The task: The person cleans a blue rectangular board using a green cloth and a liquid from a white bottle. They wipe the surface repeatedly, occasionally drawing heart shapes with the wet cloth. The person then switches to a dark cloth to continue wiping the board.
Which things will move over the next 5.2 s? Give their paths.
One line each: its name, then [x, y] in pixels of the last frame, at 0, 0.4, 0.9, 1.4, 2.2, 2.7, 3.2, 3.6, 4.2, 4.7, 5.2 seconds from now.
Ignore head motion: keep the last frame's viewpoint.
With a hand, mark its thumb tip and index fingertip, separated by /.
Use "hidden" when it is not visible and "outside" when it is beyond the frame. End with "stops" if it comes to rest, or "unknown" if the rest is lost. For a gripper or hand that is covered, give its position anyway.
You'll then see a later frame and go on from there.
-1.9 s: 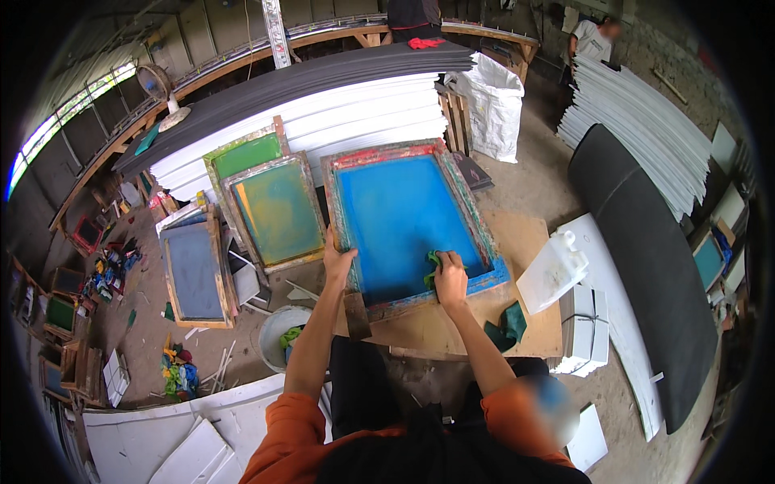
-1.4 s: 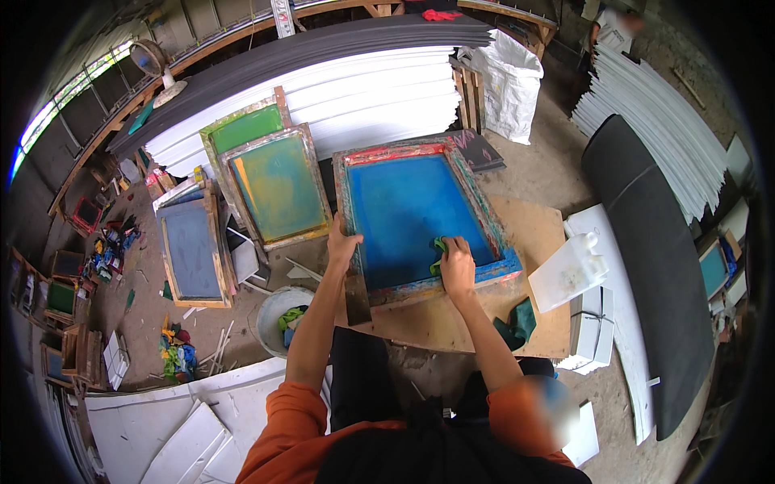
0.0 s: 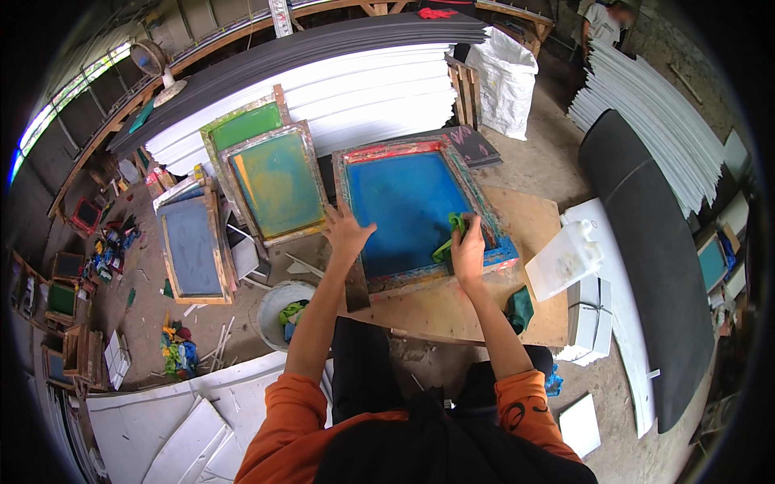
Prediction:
light green cloth: [451, 236] [510, 259] [486, 303] [482, 317] stops
dark green cloth: [518, 310] [518, 310] [516, 312] [564, 305] [484, 243] [430, 225] [423, 226] [440, 229] [478, 236] [427, 237] [427, 230]
white plastic jug: [564, 259] [564, 259] [564, 259] [564, 259] [537, 242] [492, 225] [498, 224] [515, 231] [564, 254] stops
left hand: [376, 225]/[339, 194] [487, 269]/[486, 226] [488, 314]/[486, 302] [556, 306]/[562, 272] [467, 216]/[465, 215] [432, 216]/[424, 202] [427, 214]/[418, 203] [443, 212]/[435, 200] [467, 218]/[457, 211] [424, 216]/[418, 210] [364, 212]/[336, 204]
right hand: [459, 230]/[467, 218] [524, 260]/[543, 245] [510, 316]/[524, 303] [562, 294]/[565, 287] [536, 257]/[566, 234] [493, 241]/[494, 205] [495, 237]/[491, 206] [516, 239]/[535, 210] [553, 257]/[590, 256] [434, 219]/[444, 212] [434, 219]/[443, 220]

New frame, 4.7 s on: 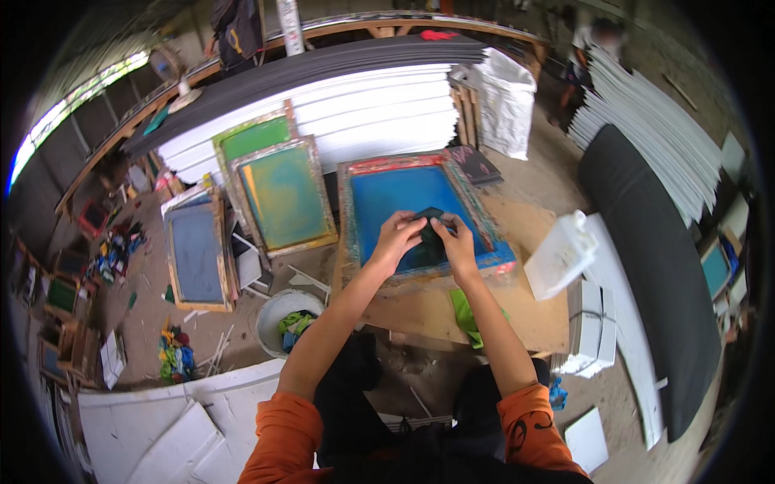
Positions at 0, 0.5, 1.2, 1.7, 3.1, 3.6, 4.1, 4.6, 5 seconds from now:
blue screen-printing frame: [412, 213] [419, 224] [421, 177] [425, 171] [427, 173] [429, 176] [426, 175] stops
dark green cloth: [427, 237] [432, 238] [483, 197] [415, 185] [446, 209] [417, 244] [407, 228] [440, 195] [470, 205]
left hand: [425, 219]/[419, 215] [369, 223]/[341, 215] [357, 198]/[330, 169] [355, 206]/[327, 175] [355, 212]/[323, 177] [355, 212]/[325, 178] [355, 212]/[324, 179] [350, 213]/[319, 179] [351, 214]/[316, 181]
right hand: [435, 222]/[444, 217] [435, 227]/[445, 228] [481, 196]/[489, 195] [420, 212]/[412, 193] [441, 243]/[433, 210] [419, 269]/[403, 242] [413, 256]/[397, 229] [437, 226]/[430, 193] [455, 225]/[464, 200]

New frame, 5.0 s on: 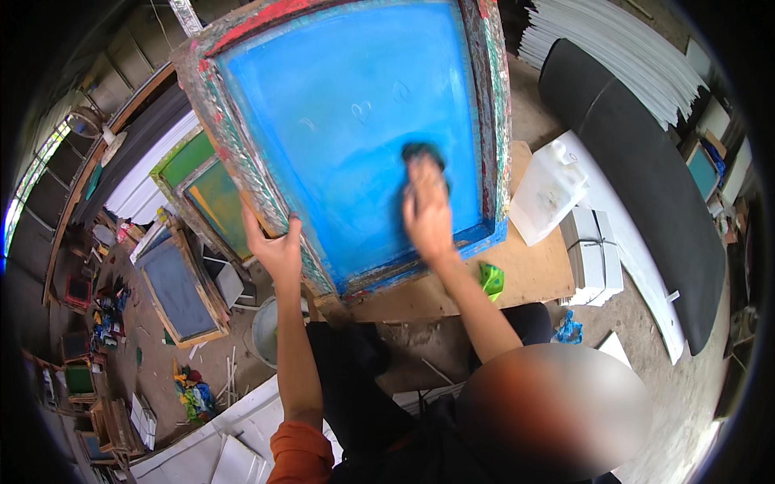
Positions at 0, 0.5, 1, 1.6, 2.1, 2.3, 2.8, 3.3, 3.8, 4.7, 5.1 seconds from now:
dark green cloth: [424, 162] [447, 149] [427, 171] [356, 194] [441, 146] [460, 100] [383, 223] [444, 198] [363, 211] [413, 232] [472, 177]
left hand: [292, 215]/[243, 192] [288, 213]/[241, 197] [283, 213]/[240, 193] [284, 214]/[241, 193] [292, 215]/[245, 191] [290, 216]/[242, 192] [292, 216]/[238, 191] [295, 214]/[243, 189] [272, 207]/[242, 189] [301, 212]/[260, 202] [299, 213]/[259, 202]
right hand: [413, 189]/[416, 158] [423, 170]/[439, 143] [395, 200]/[411, 169] [341, 225]/[345, 195] [414, 162]/[422, 133] [429, 129]/[444, 102] [371, 253]/[374, 223] [401, 227]/[419, 198] [337, 259]/[330, 230] [373, 268]/[390, 233] [419, 200]/[445, 168]

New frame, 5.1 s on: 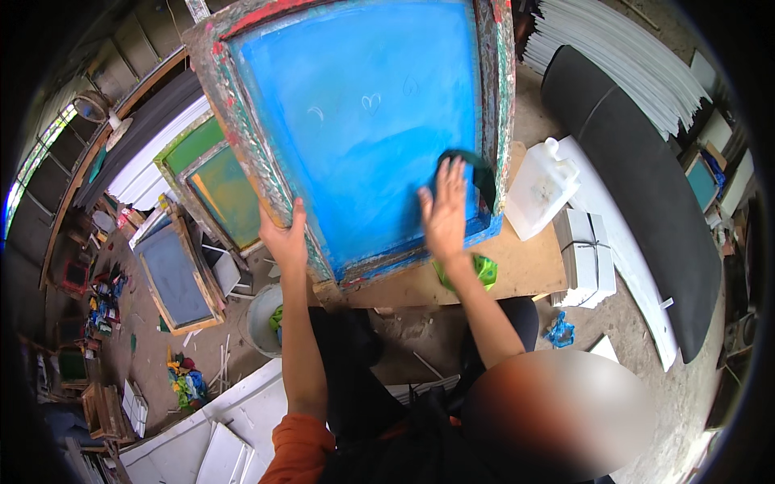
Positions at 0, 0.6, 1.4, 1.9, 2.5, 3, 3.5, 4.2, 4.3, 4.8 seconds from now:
light green cloth: [472, 273] [472, 273] [472, 273] [472, 273] [469, 258] [371, 156] [360, 189] [357, 212] [358, 209] [349, 188]
dark green cloth: [469, 173] [460, 169] [472, 178] [498, 246] [516, 256] stops
left hand: [300, 198]/[262, 187] [297, 201]/[258, 189] [292, 196]/[254, 190] [284, 195]/[251, 189] [297, 195]/[267, 185] [302, 197]/[279, 185] [305, 200]/[281, 186] [303, 198]/[282, 186] stops
right hand: [415, 191]/[441, 162] [409, 205]/[437, 176] [491, 214]/[490, 206] [522, 261]/[520, 249] [460, 260]/[466, 251] [378, 165]/[377, 146] [332, 207]/[337, 168] [370, 216]/[356, 198] [372, 198]/[364, 187] [353, 181]/[357, 176]

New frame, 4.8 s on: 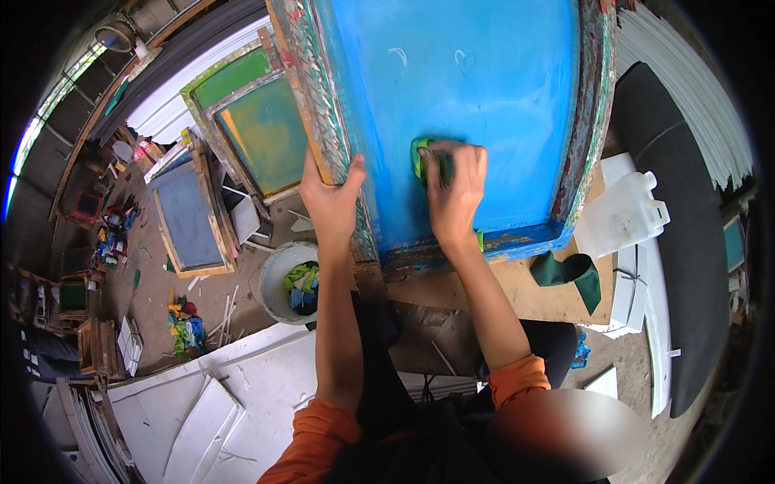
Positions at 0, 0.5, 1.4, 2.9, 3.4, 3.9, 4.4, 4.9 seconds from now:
blue screen-printing frame: [458, 106] [454, 111] [449, 103] [452, 118] [451, 117] [453, 118] [444, 124] [441, 122]
light green cloth: [423, 161] [419, 140] [433, 131] [414, 141] [451, 206] [474, 205] [459, 215] [450, 201]
right hand: [426, 152]/[434, 148] [427, 139]/[429, 130] [439, 130]/[446, 124] [420, 142]/[421, 133] [462, 183]/[464, 175] [487, 184]/[490, 178] [474, 188]/[481, 185] [469, 184]/[474, 180]

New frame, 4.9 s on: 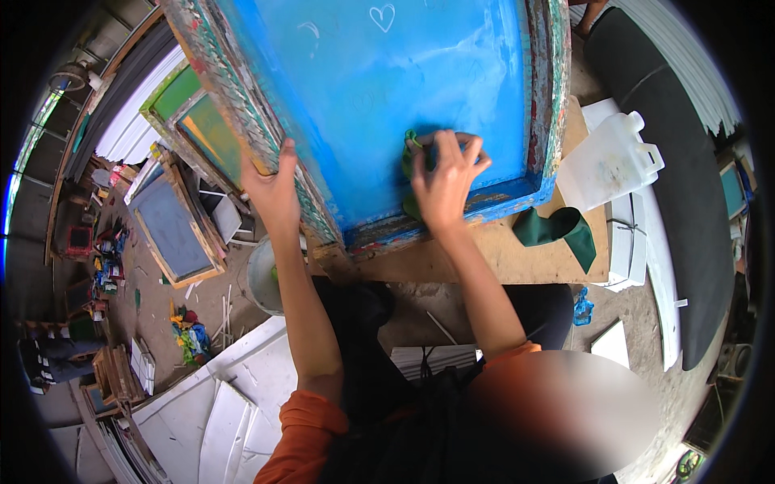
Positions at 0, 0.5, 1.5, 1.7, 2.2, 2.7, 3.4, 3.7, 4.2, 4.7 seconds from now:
blue screen-printing frame: [385, 85] [387, 87] [383, 78] [382, 77] [384, 68] [389, 66] [387, 64] [378, 69] [371, 75] [371, 81]
light green cloth: [412, 167] [420, 171] [407, 90] [398, 97] [427, 115] [394, 104] [426, 83] [408, 152] [410, 110] [383, 116]
right hand: [429, 146]/[434, 141] [437, 145]/[437, 139] [410, 84]/[418, 83] [408, 91]/[414, 86] [425, 68]/[429, 65] [389, 80]/[390, 71] [428, 54]/[433, 47] [427, 124]/[434, 113] [417, 107]/[415, 100] [396, 123]/[395, 114]

